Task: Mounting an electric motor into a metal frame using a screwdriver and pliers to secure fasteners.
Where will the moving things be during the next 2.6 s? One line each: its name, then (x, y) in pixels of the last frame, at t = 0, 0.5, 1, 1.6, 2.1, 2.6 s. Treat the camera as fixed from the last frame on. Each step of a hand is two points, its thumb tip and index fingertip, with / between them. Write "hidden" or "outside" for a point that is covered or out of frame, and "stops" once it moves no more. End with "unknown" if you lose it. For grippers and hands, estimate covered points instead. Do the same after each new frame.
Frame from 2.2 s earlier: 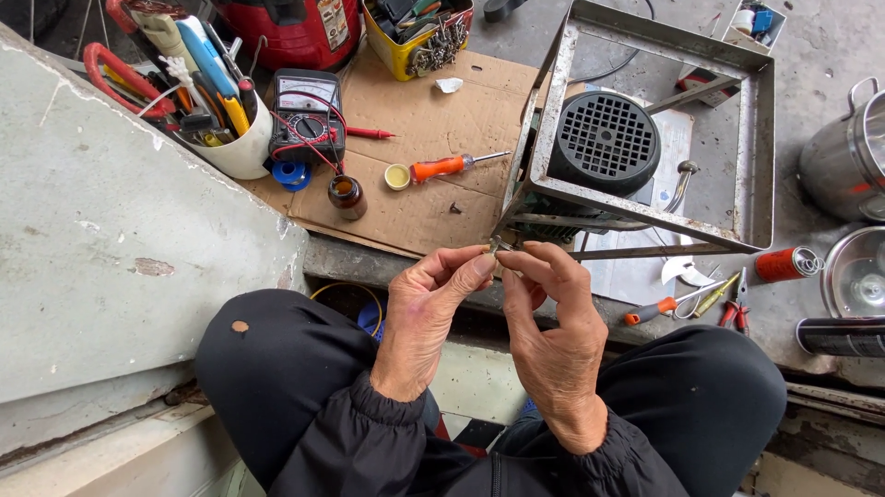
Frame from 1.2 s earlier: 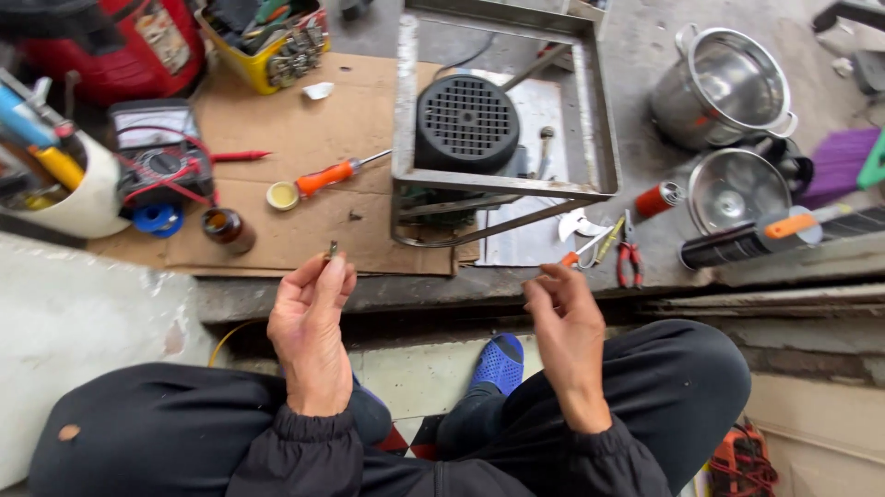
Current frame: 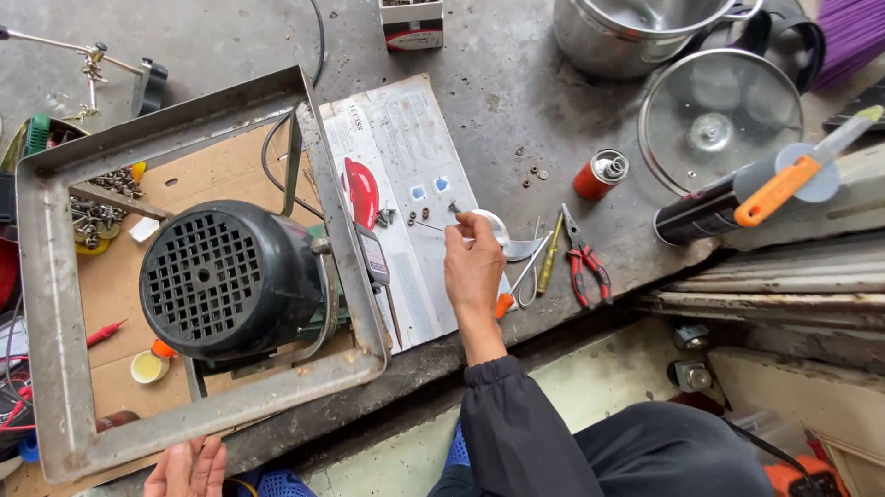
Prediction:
small metal bolt: hidden hidden hidden (197, 393) (216, 381) hidden
right hand: (454, 231)/(457, 217) (461, 206)/(465, 194) (526, 195)/(537, 189) (466, 288)/(463, 290) (516, 224)/(517, 222) (543, 179)/(548, 178)

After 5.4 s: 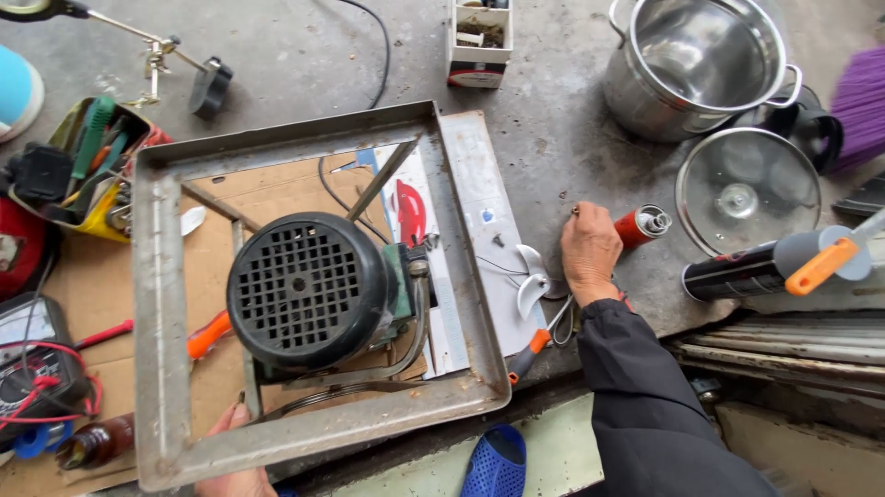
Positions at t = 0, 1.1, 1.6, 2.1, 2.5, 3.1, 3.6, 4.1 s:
small metal bolt: (241, 398) (265, 397) (280, 437) (283, 440) (281, 431) (301, 425) (309, 427) (320, 425)
small metal nut: (574, 211) (433, 402) (345, 425) (275, 467) (267, 473) (288, 466) (324, 441) (333, 429)
left hand: (242, 421)/(233, 413) (260, 415)/(264, 401) (274, 459)/(281, 437) (274, 458)/(285, 436) (275, 446)/(287, 428) (298, 436)/(305, 424) (306, 437)/(312, 427) (316, 431)/(317, 426)
right hand: (576, 220)/(578, 212) (441, 404)/(450, 385) (349, 432)/(354, 406) (288, 470)/(268, 461) (282, 477)/(267, 469) (301, 467)/(291, 465) (332, 443)/(329, 430) (338, 430)/(337, 419)

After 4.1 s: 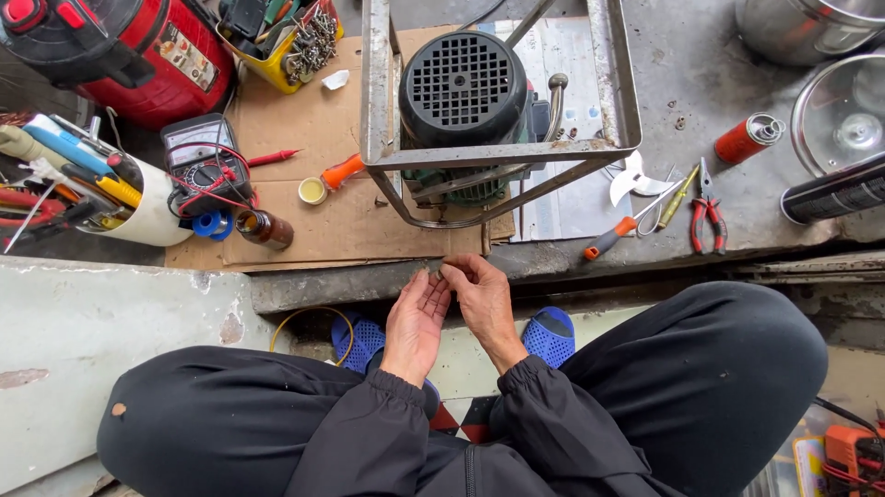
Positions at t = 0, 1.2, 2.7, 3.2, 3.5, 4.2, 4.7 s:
small metal bolt: (427, 269) (406, 267) hidden hidden hidden (424, 188) (408, 186)
left hand: (425, 271)/(424, 271) (404, 271)/(401, 268) (379, 219)/(376, 223) (403, 209)/(400, 210) (410, 200)/(411, 203) (414, 191)/(420, 193) (396, 195)/(412, 192)
right hand: (445, 271)/(444, 264) (431, 272)/(430, 271) (469, 218)/(459, 222) (455, 205)/(449, 202) (469, 199)/(475, 198) (459, 213)/(454, 198) (449, 189)/(459, 196)

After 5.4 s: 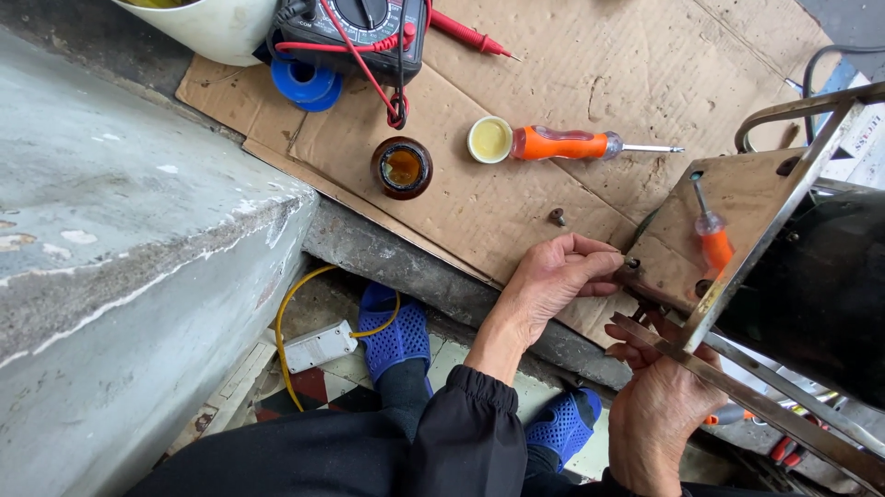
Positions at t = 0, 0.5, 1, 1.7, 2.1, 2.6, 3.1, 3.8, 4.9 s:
left hand: (614, 263)/(614, 260) (624, 271)/(620, 263) (634, 255)/(624, 236) (599, 231)/(576, 214) (583, 218)/(570, 203) (588, 225)/(575, 211) (597, 273)/(607, 255) (587, 274)/(606, 252) (606, 245)/(599, 230)
right hand: (680, 314)/(673, 314) (673, 315)/(673, 314) (674, 333)/(674, 334) (675, 379)/(665, 367) (689, 418)/(677, 407) (692, 435)/(678, 421) (695, 416)/(681, 400) (665, 311)/(644, 291) (633, 288)/(601, 292)

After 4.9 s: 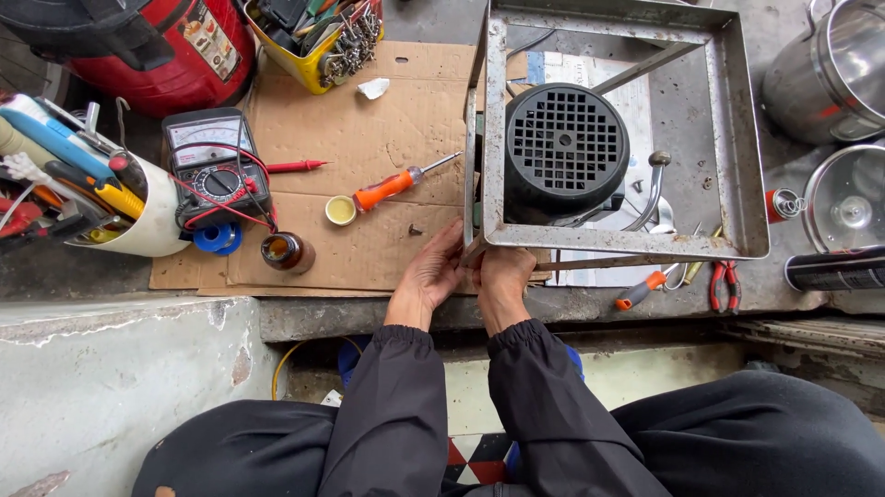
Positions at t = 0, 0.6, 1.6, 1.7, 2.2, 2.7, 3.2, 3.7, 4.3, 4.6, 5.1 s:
left hand: (464, 221)/(464, 216) (461, 222)/(465, 225) (466, 215)/(471, 232) (465, 215)/(471, 234) (459, 221)/(463, 243) (467, 235)/(463, 241) (464, 227)/(460, 235) (453, 227)/(454, 227) (458, 226)/(456, 231) (467, 228)/(463, 227) (468, 223)/(466, 230)
right hand: (495, 237)/(472, 251) (495, 237)/(472, 247) (499, 238)/(475, 255) (498, 238)/(474, 257) (501, 231)/(480, 259) (505, 228)/(482, 257) (503, 222)/(480, 262) (500, 231)/(480, 251) (498, 238)/(475, 259) (509, 237)/(479, 263) (506, 233)/(482, 265)

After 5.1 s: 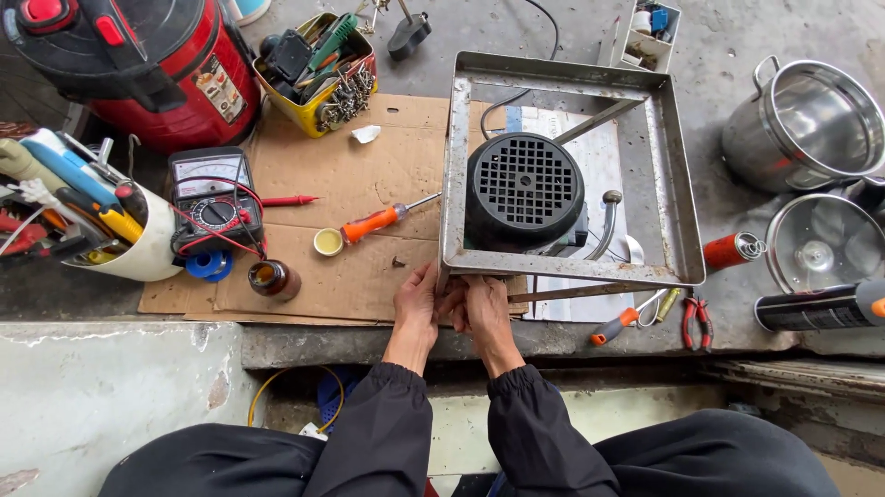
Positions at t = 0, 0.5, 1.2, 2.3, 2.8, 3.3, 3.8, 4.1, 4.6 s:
left hand: (439, 259)/(437, 266) (439, 283)/(433, 270) (437, 273)/(429, 269) (429, 264)/(429, 267) (431, 267)/(429, 267) (427, 265)/(424, 271) (426, 263)/(426, 265) (431, 261)/(432, 261) (434, 265)/(436, 258)
right hand: (470, 267)/(447, 298) (471, 267)/(450, 284) (467, 268)/(451, 285) (453, 280)/(430, 298) (454, 269)/(436, 300) (449, 275)/(438, 300) (450, 278)/(438, 294) (449, 277)/(433, 288) (449, 271)/(439, 282)

